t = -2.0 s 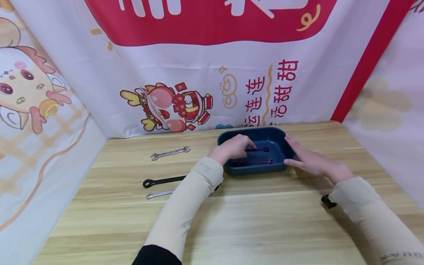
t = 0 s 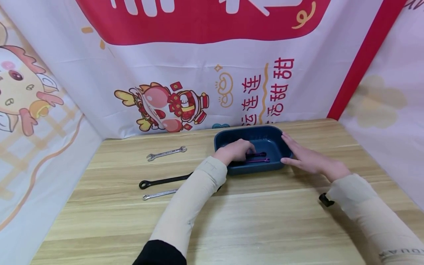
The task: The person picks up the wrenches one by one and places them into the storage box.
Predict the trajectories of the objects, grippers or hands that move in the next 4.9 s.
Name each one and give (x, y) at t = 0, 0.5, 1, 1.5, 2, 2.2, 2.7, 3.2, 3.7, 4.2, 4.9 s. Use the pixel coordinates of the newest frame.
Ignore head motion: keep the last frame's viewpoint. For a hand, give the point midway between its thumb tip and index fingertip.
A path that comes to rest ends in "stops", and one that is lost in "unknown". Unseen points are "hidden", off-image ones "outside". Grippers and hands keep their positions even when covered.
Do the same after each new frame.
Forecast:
left hand: (247, 155) (248, 155) (247, 156) (247, 157) (247, 154) (247, 151) (246, 144) (243, 140) (233, 138) (217, 135) (188, 139)

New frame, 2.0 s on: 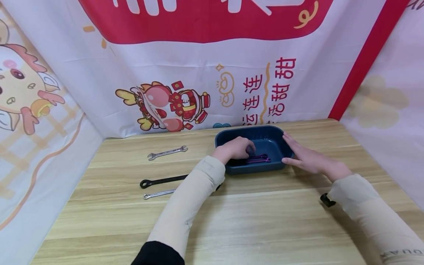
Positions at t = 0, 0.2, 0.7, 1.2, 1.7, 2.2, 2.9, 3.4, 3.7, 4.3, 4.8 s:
left hand: (248, 153) (248, 151) (247, 144) (244, 140) (234, 137) (218, 135) (189, 139) (174, 145) (171, 149) (168, 150) (167, 151)

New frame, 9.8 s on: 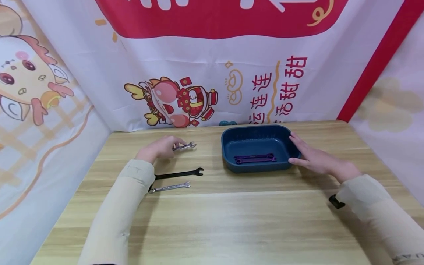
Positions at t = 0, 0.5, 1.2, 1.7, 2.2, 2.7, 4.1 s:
silver double open-end wrench: (178, 149) (182, 149) (189, 149) (192, 146) (195, 142) (201, 138) (224, 140)
left hand: (176, 150) (182, 150) (191, 151) (189, 148) (192, 144) (198, 141) (220, 141)

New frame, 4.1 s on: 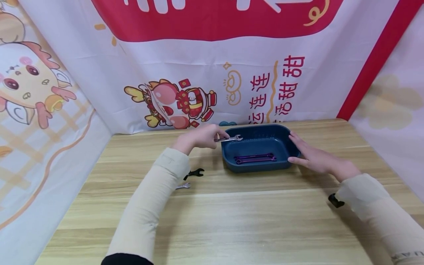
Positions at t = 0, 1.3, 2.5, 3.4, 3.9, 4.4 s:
silver double open-end wrench: (223, 140) (245, 141) (257, 143) (253, 147) (252, 150) (252, 151)
left hand: (219, 142) (240, 142) (251, 144) (249, 149) stops

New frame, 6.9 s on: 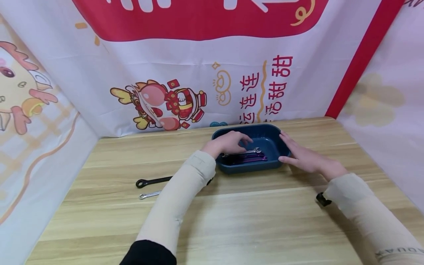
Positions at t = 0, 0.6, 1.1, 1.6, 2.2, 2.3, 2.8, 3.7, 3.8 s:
left hand: (246, 146) (243, 142) (238, 137) (229, 141) (211, 144) (207, 145) (196, 157) (178, 171) (176, 173)

